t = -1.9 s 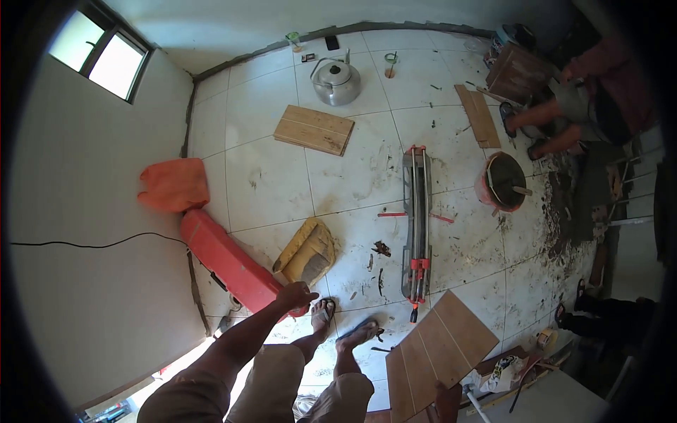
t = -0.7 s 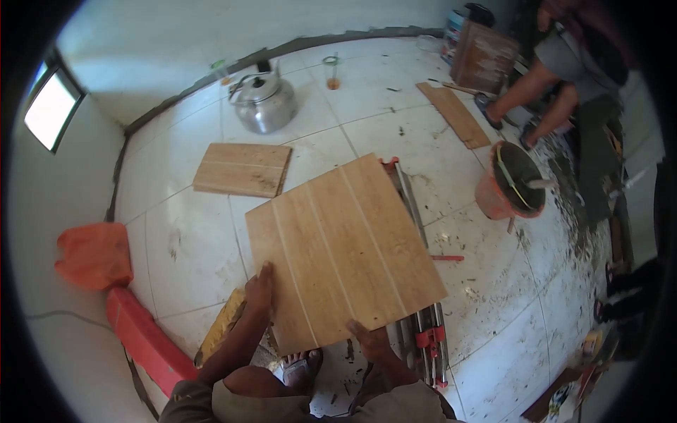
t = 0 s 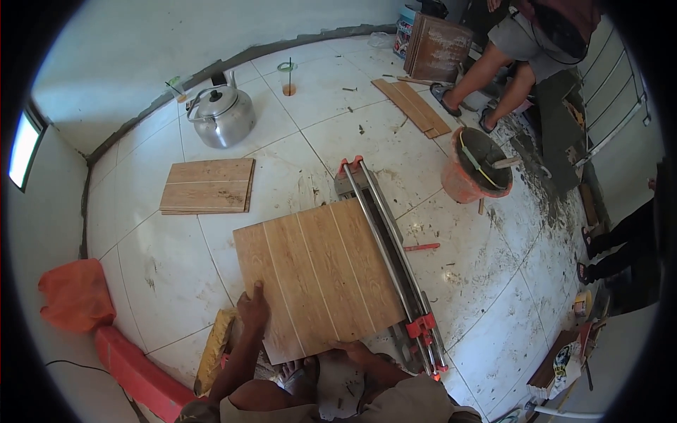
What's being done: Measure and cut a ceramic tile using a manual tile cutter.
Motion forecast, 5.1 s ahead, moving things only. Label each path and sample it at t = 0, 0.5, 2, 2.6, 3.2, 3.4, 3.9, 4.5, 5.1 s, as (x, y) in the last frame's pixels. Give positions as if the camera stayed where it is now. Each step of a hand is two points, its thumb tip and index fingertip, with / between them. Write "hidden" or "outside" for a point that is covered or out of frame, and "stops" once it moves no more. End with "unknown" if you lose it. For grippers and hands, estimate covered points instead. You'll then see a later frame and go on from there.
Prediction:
large wood-look ceramic tile: (315, 278) (354, 262) (381, 244) stops
red tape measure: hidden (231, 365) (231, 365) (231, 365) (224, 363) (222, 363) (268, 341) (351, 290) (338, 320)
left hand: (260, 283)/(263, 294) (302, 263)/(304, 271) (332, 260)/(316, 260) (332, 258)/(316, 258) (268, 361)/(244, 355) (229, 362)/(209, 356) (315, 326)/(325, 333) (339, 270)/(359, 280) (325, 301)/(348, 311)
right hand: (333, 341)/(325, 343) (401, 324)/(393, 327) (443, 272)/(445, 277) (445, 271)/(447, 274) (457, 274)/(458, 273) (437, 268)/(439, 266) (327, 353)/(323, 330) (369, 279)/(362, 275) (365, 282)/(360, 274)

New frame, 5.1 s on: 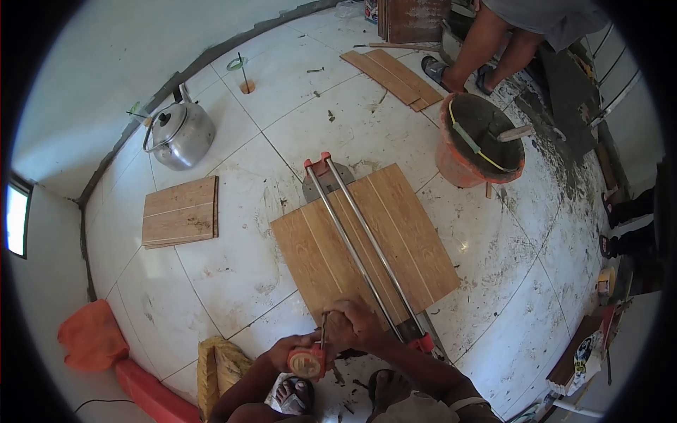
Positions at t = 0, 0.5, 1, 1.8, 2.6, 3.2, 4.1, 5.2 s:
red tape measure: (307, 362) (224, 342) (281, 248) (249, 239) (248, 239) (249, 238) (250, 242) (251, 243)
left hand: (298, 335)/(323, 345) (234, 324)/(236, 332) (299, 234)/(294, 238) (268, 229)/(260, 235) (267, 230)/(259, 237) (266, 228)/(265, 231) stops
right hand: (338, 314)/(330, 306) (379, 249)/(379, 242) (379, 197)/(379, 203) (394, 168)/(395, 174) (395, 171)/(400, 175) (394, 170)/(399, 165) stops

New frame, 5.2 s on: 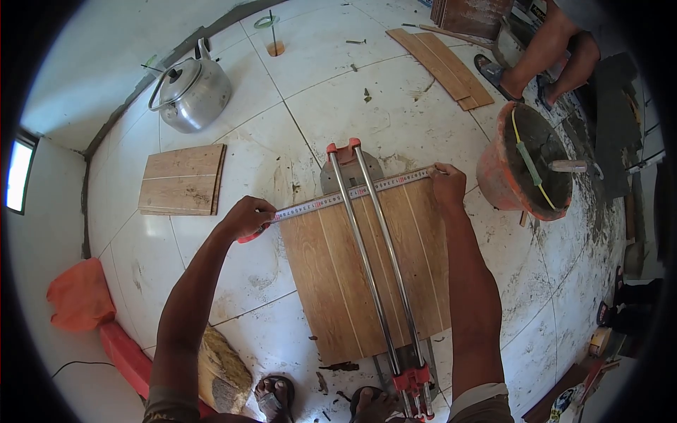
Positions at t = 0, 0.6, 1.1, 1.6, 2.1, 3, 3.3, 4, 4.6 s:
red tape measure: (252, 232) (252, 233) (253, 231) (252, 231) (251, 292) (216, 318) stops
left hand: (272, 217)/(273, 220) (272, 217)/(273, 219) (272, 217)/(273, 219) (272, 216)/(272, 218) (276, 275)/(269, 280) (276, 321)/(253, 301) (319, 319)/(314, 318) stops
right hand: (431, 169)/(436, 164) (431, 170)/(436, 165) (432, 170)/(437, 165) (432, 168)/(437, 165) (406, 233)/(408, 229) (464, 292)/(475, 285) (456, 280)/(464, 284) stops

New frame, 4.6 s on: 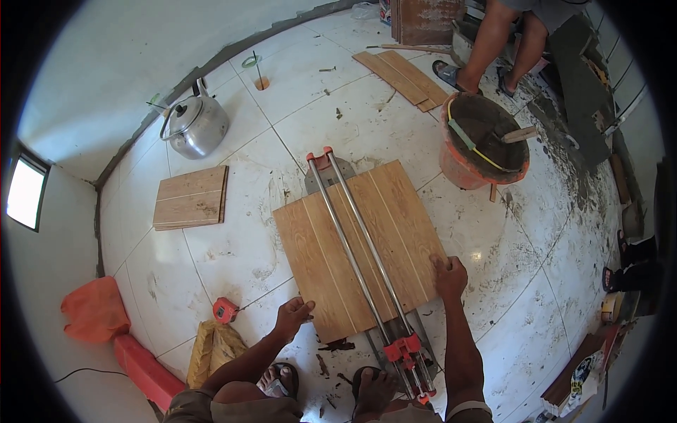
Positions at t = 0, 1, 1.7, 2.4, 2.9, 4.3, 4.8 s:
large wood-look ceramic tile: (360, 251) (363, 244) (368, 241) (370, 241) (366, 245) (362, 250) (365, 252)
left hand: (312, 302)/(312, 303) (303, 298)/(303, 300) (309, 303)/(310, 287) (320, 304)/(319, 298) (326, 311)/(323, 308) stops
right hand: (434, 259)/(445, 266) (428, 254)/(437, 264) (428, 252)/(436, 260) (428, 250)/(438, 261) (428, 251)/(437, 262) (423, 405)/(438, 400) (431, 410)/(427, 416)

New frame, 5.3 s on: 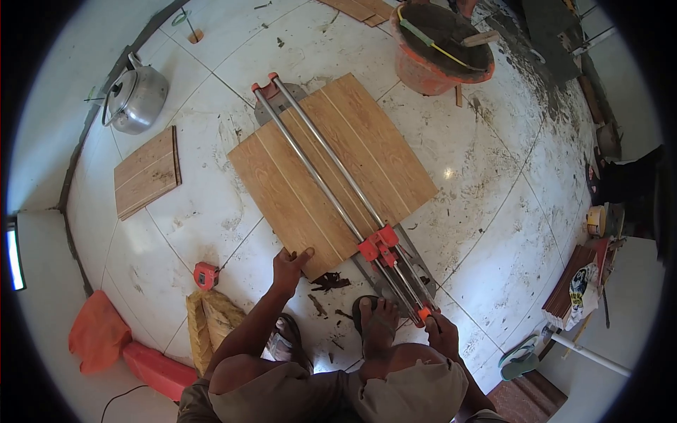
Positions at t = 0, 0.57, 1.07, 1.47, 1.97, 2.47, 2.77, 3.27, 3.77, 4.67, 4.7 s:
tile cutter's red sliding carriage with handle: (379, 245) (375, 242) (391, 261) (388, 268) (394, 271) (394, 271) (394, 271) (394, 271) (391, 271) (372, 233) (373, 234)
right hand: (429, 320)/(427, 317) (425, 315)/(422, 315) (409, 326)/(415, 326) (435, 334)/(436, 337) (419, 226)/(418, 233) (399, 219)/(404, 233) (400, 218)/(404, 233) (407, 225)/(407, 233) (447, 333)/(435, 341) (425, 308)/(421, 310) (424, 308)/(421, 310)

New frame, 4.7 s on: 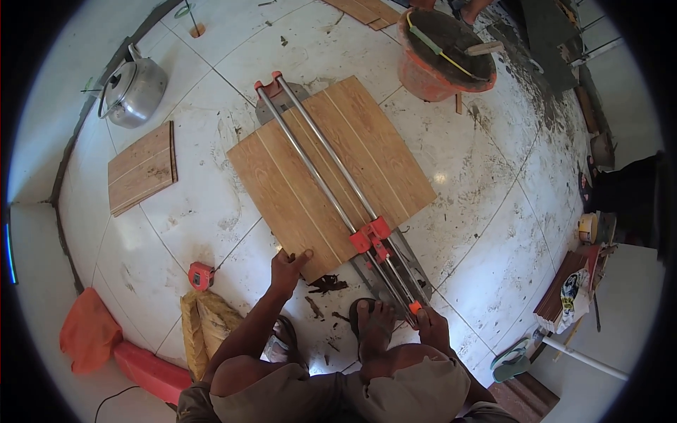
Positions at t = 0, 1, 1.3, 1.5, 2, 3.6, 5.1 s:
large wood-look ceramic tile: (330, 178) (329, 179) (329, 181) (331, 178) (330, 179) (326, 177) (395, 149)
tile cutter's red sliding carriage with handle: (371, 237) (377, 237) (341, 180) (312, 136) (278, 91) (299, 126) (389, 249)
left hand: (310, 249)/(306, 247) (314, 253)/(306, 251) (315, 252)/(309, 249) (315, 251)/(309, 248) (314, 249)/(307, 246) (315, 247)/(310, 241) (252, 269)/(249, 268)
right hand: (421, 311)/(417, 313) (422, 314)/(424, 312) (397, 265)/(401, 268) (370, 215)/(377, 222) (323, 151)/(333, 163) (350, 194)/(372, 202) (442, 143)/(451, 161)

